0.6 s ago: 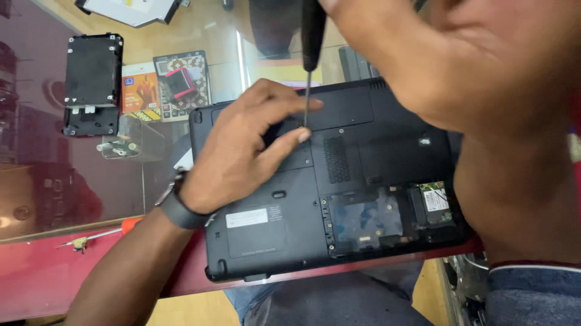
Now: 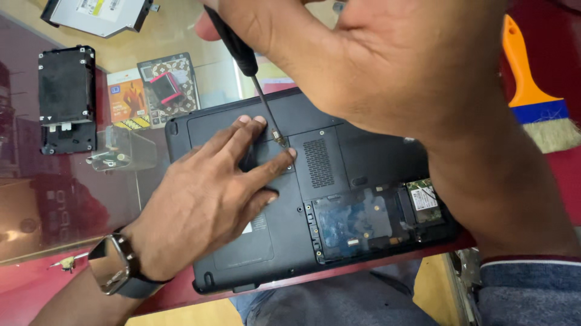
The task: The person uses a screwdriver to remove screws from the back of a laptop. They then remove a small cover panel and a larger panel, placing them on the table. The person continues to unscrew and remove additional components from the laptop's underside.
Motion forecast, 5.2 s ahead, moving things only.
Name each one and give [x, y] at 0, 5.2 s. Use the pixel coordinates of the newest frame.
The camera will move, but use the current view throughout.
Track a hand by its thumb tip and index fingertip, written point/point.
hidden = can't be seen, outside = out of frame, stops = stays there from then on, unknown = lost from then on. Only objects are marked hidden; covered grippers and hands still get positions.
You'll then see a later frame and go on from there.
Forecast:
black-handled screwdriver: [251, 74] [259, 87]
left hand: [272, 198]/[289, 159] [261, 101]/[286, 105]

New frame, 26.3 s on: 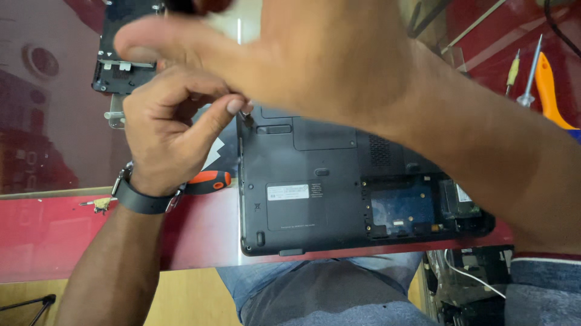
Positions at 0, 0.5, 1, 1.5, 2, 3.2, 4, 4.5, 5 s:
black-handled screwdriver: [213, 53] [183, 44] [203, 27] [218, 60] [225, 57] [249, 58] [299, 48] [472, 126] [488, 208]
left hand: [241, 100]/[235, 104] [216, 108]/[206, 127] [238, 102]/[248, 116] [249, 107]/[254, 106] [251, 109]/[251, 112] [232, 114]/[255, 117] [261, 119]/[271, 110] [270, 146]/[297, 148] [295, 143]/[295, 154]

